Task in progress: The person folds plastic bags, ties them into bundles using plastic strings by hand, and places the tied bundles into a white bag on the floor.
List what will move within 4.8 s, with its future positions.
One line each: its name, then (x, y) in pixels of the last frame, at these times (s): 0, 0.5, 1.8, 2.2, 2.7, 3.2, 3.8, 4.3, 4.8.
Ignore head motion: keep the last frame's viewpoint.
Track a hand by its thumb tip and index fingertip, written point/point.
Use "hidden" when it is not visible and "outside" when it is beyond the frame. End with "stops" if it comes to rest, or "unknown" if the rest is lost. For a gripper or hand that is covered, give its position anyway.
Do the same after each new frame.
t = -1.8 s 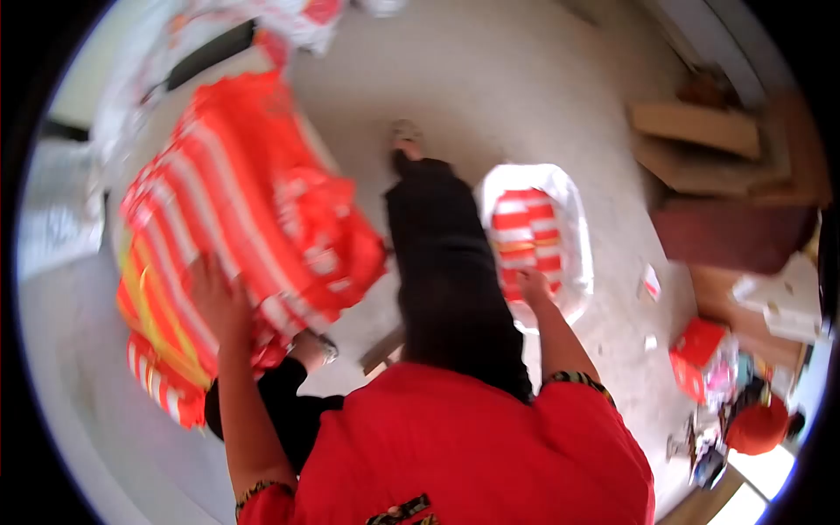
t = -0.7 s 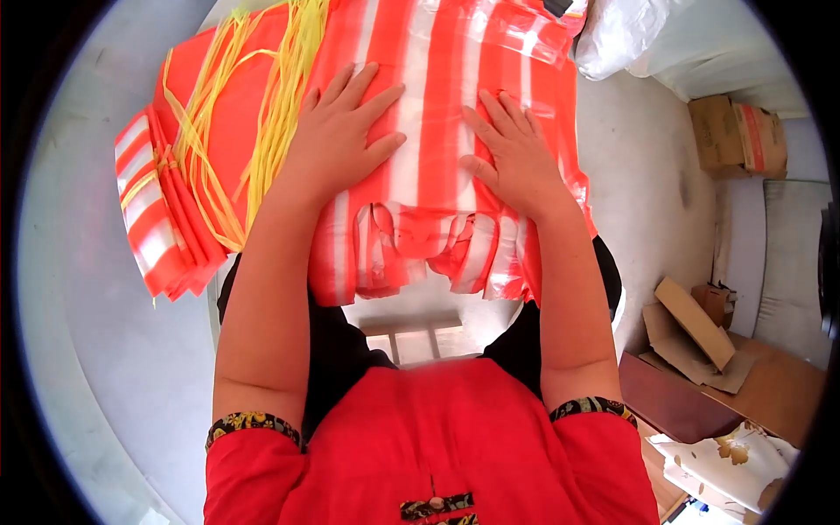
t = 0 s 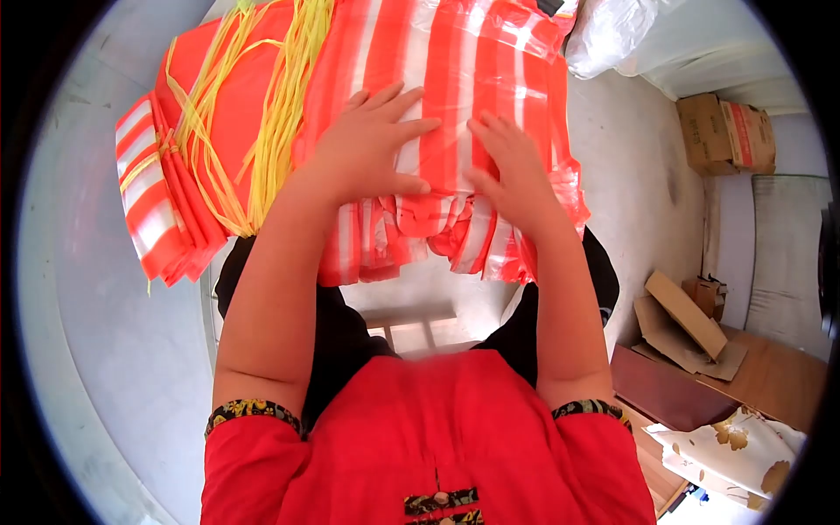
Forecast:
red and white striped plastic bags: (440, 98) (440, 90) (432, 84) (434, 78) (427, 114) (426, 117) (442, 104) stops
left hand: (413, 176)/(434, 119) (409, 175)/(433, 137) (325, 116)/(317, 96) (332, 133)/(309, 108) (318, 221)/(333, 179) (318, 202)/(332, 193) (360, 172)/(359, 151) (407, 200)/(427, 188) (410, 226)/(436, 201)
right hand: (471, 172)/(469, 128) (487, 169)/(477, 149) (479, 148)/(466, 137) (492, 145)/(480, 136) (439, 248)/(420, 207) (342, 266)/(317, 260) (457, 185)/(460, 171) (473, 204)/(475, 184) (459, 226)/(456, 217)

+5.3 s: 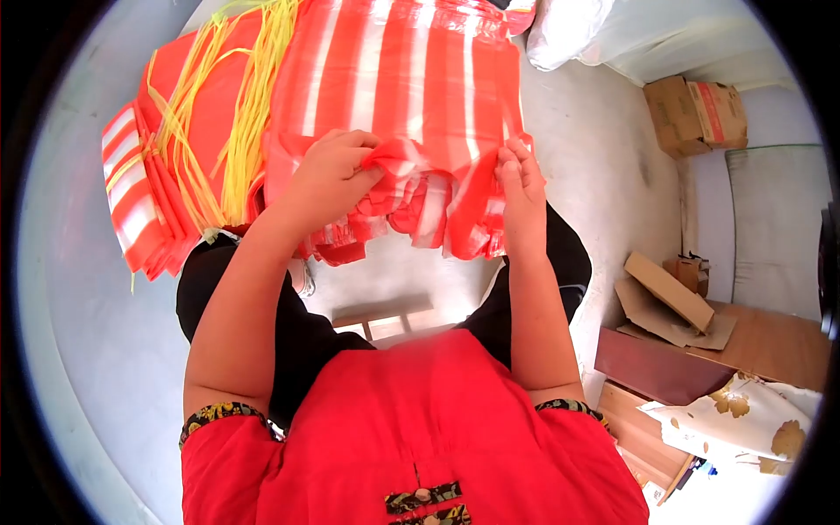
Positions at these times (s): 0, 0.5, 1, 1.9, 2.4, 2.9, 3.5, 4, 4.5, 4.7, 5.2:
red and white striped plastic bags: (400, 98) (407, 95) (403, 100) (392, 92) (394, 96) (393, 90) (392, 80) (387, 108) (394, 113) (392, 111) (389, 106)
left hand: (376, 170)/(383, 156) (378, 158)/(387, 153) (374, 200)/(395, 177) (375, 194)/(393, 182) (390, 166)/(389, 156) (367, 180)/(383, 152) (345, 161)/(360, 137) (307, 150)/(298, 141) (300, 132)/(292, 138) (291, 147)/(290, 141) (280, 160)/(295, 131)
right hand: (508, 161)/(510, 140) (502, 147)/(511, 127) (495, 233)/(499, 192) (418, 144)/(400, 133) (402, 218)/(396, 206) (418, 190)/(410, 161) (428, 167)/(415, 149) (419, 135)/(429, 141) (483, 178)/(477, 165) (478, 171)/(473, 165) (487, 184)/(471, 154)

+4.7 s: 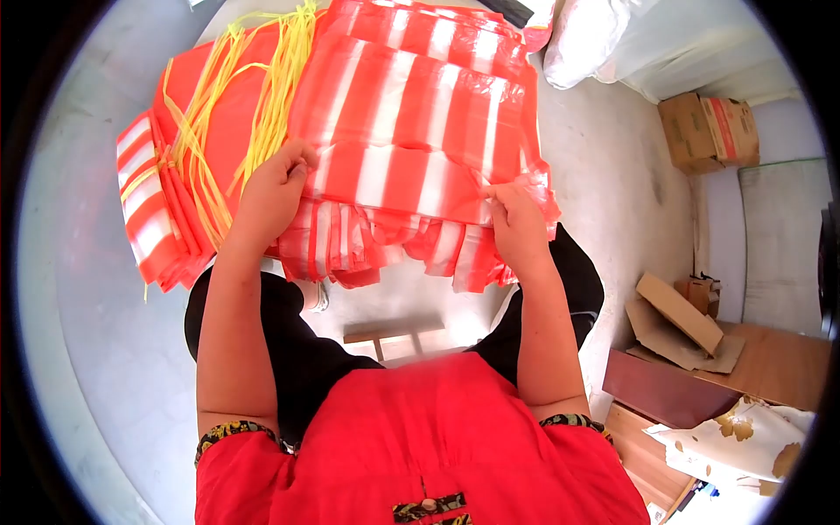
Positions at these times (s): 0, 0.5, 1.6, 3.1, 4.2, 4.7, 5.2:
red and white striped plastic bags: (409, 138) (406, 135) (411, 162) (402, 126) (405, 124) (381, 132) (390, 124)
left hand: (308, 171)/(307, 165) (297, 185)/(313, 157) (315, 140)/(294, 145) (373, 165)/(390, 108) (344, 171)/(348, 132) (352, 169)/(363, 102) (335, 159)/(370, 117)
right hand: (494, 201)/(489, 194) (503, 214)/(488, 184) (504, 178)/(508, 173) (424, 166)/(416, 109) (492, 124)/(489, 110) (370, 190)/(359, 170) (390, 139)/(389, 133)

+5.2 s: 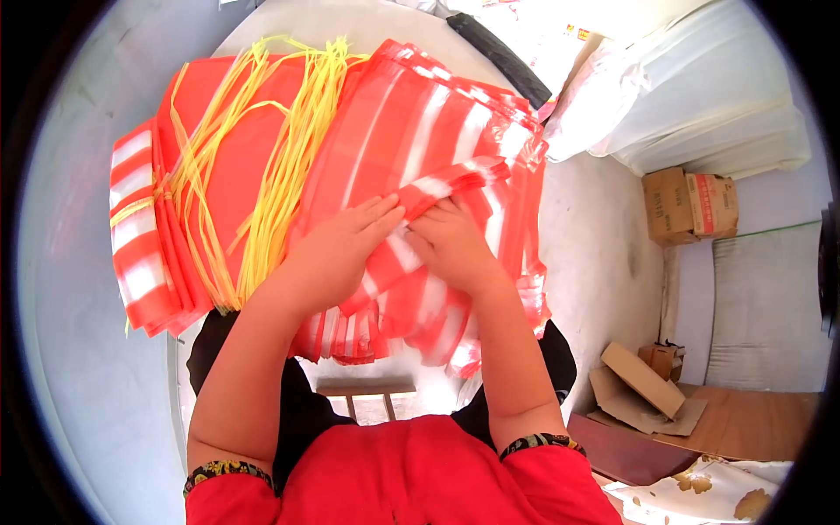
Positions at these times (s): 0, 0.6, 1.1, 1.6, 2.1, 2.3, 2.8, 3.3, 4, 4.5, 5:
red and white striped plastic bags: (413, 220) (429, 231) (412, 218) (423, 204) (423, 204) (422, 203) (422, 197) (419, 215) (395, 229) (402, 242) (379, 252)
yellow plastic string: hidden hidden hidden hidden hidden hidden hidden hidden hidden (267, 181) (332, 195)
left hand: (353, 248)/(396, 211) (381, 271)/(404, 227) (397, 283)/(410, 260) (399, 275)/(419, 239) (396, 281)/(418, 241) (396, 281)/(418, 240) (398, 276)/(419, 238) (402, 279)/(421, 238) (330, 242)/(355, 225) (259, 194)/(264, 186) (316, 216)/(359, 230)
right hand: (410, 235)/(409, 227) (459, 219)/(468, 189) (365, 248)/(363, 195) (396, 183)/(403, 137) (401, 165)/(405, 123) (408, 155)/(407, 117) (421, 125)/(419, 94) (444, 218)/(468, 177) (395, 243)/(444, 179) (399, 238)/(455, 180) (421, 222)/(417, 189)

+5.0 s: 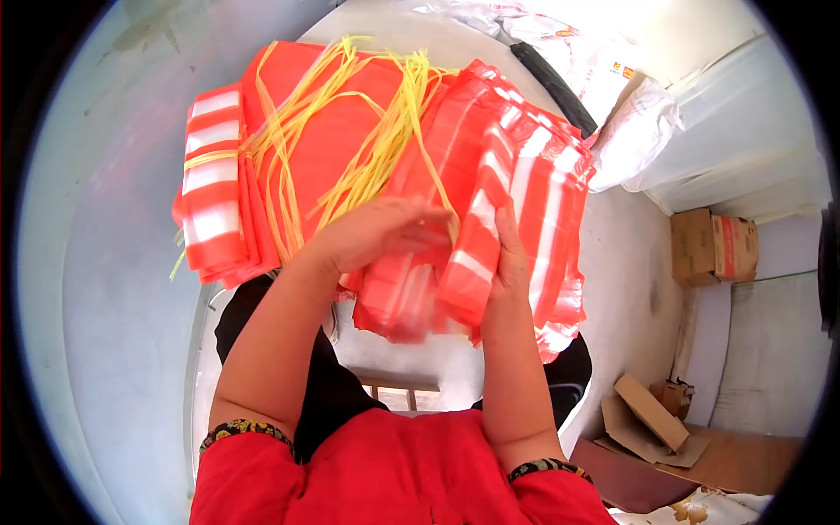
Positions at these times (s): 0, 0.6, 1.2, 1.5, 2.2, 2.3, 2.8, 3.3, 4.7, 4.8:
red and white striped plastic bags: (480, 223) (481, 242) (484, 241) (479, 244) (471, 247) stops
yellow plastic string: (433, 177) (425, 181) (501, 252) (499, 238) (449, 202) (440, 205) (455, 212) (455, 223) (432, 214) (430, 220)
left hand: (420, 190)/(448, 212) (469, 225)/(454, 196) (458, 230)/(442, 210) (457, 232)/(441, 213) (421, 202)/(421, 202) (427, 206)/(429, 202) (445, 222)/(447, 211) (446, 220)/(441, 216) (426, 206)/(416, 217) (433, 205)/(426, 217)
right hand: (506, 210)/(499, 186) (489, 246)/(510, 219) (546, 264)/(537, 268) (518, 210)/(488, 201) (456, 222)/(450, 203) (446, 231)/(441, 213) (448, 216)/(443, 210) (466, 228)/(458, 213) (438, 215)/(440, 213) (434, 218)/(437, 216)

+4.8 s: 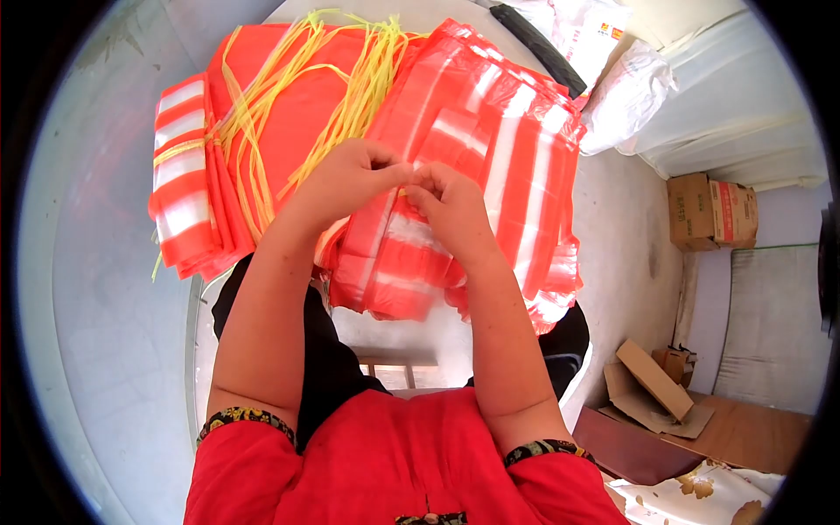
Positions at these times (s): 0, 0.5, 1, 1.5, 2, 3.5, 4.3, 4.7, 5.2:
red and white striped plastic bags: (428, 210) (428, 210) (428, 210) (428, 210) (428, 210) (449, 227) (551, 231) (560, 260) (631, 356)
yellow plastic string: (404, 188) (445, 170) (425, 176) (423, 180) (420, 186) (444, 193) (517, 199) (523, 224) (619, 342)
left hand: (405, 171)/(399, 185) (422, 186)/(418, 176) (413, 187)/(409, 180) (408, 186)/(404, 185) (411, 180)/(405, 177) (431, 184)/(437, 179) (511, 254)/(509, 226) (522, 267)/(510, 243) (458, 201)/(470, 162)
right hand: (409, 185)/(413, 182) (426, 176)/(423, 179) (427, 193)/(421, 163) (427, 194)/(422, 174) (425, 205)/(420, 185) (484, 197)/(514, 158) (550, 210)/(558, 190) (522, 257)/(528, 221) (619, 362)/(625, 340)

